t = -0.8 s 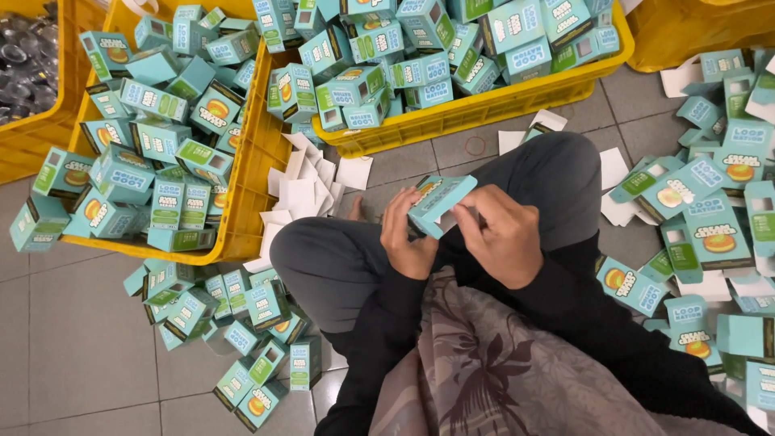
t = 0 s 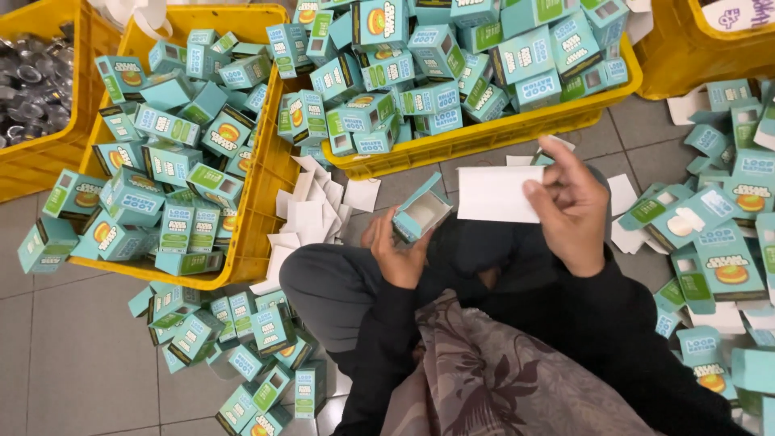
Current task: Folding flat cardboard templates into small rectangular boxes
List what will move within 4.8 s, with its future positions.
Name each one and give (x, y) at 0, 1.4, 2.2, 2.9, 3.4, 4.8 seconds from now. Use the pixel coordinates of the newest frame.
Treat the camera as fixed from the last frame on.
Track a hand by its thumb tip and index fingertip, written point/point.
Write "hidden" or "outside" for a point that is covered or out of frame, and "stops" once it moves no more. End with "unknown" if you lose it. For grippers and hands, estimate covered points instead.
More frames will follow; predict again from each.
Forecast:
teal printed cardboard box: (421, 212) (432, 214) (428, 220) (449, 245) (444, 241) (434, 241)
white cardboard insert: (499, 194) hidden (426, 223) hidden hidden hidden
left hand: (431, 226)/(397, 205) (431, 215)/(411, 204) (452, 249)/(410, 214) (467, 279)/(432, 232) (482, 272)/(390, 215) (464, 257)/(392, 206)
right hand: (530, 180)/(543, 144) (454, 216)/(463, 248) (459, 234)/(466, 190) (461, 259)/(460, 235) (453, 241)/(456, 208) (438, 245)/(430, 208)

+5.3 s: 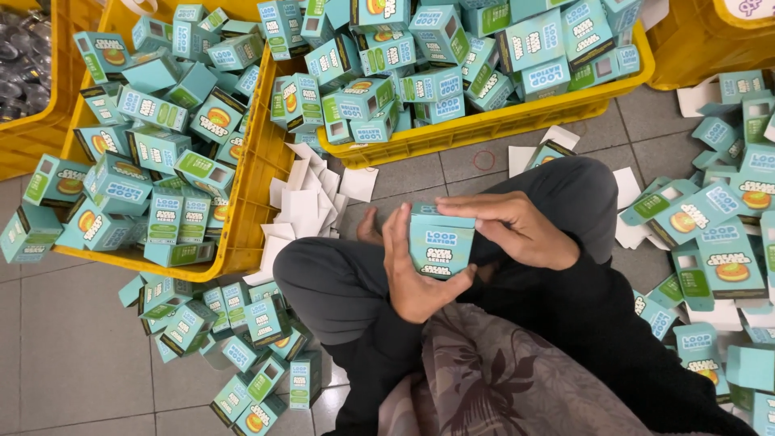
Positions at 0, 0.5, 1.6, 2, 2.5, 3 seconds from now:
teal printed cardboard box: (441, 242) (435, 242) (443, 243) (460, 257) (457, 266) (405, 225)
left hand: (474, 265)/(401, 202) (471, 262)/(394, 202) (476, 260)/(424, 223) (479, 277)/(451, 241) (469, 281)/(449, 248) (443, 240)/(371, 221)
right hand: (476, 217)/(441, 209) (469, 239)/(438, 209) (450, 238)/(441, 225) (464, 251)/(456, 235) (459, 255)/(450, 240) (425, 231)/(426, 221)

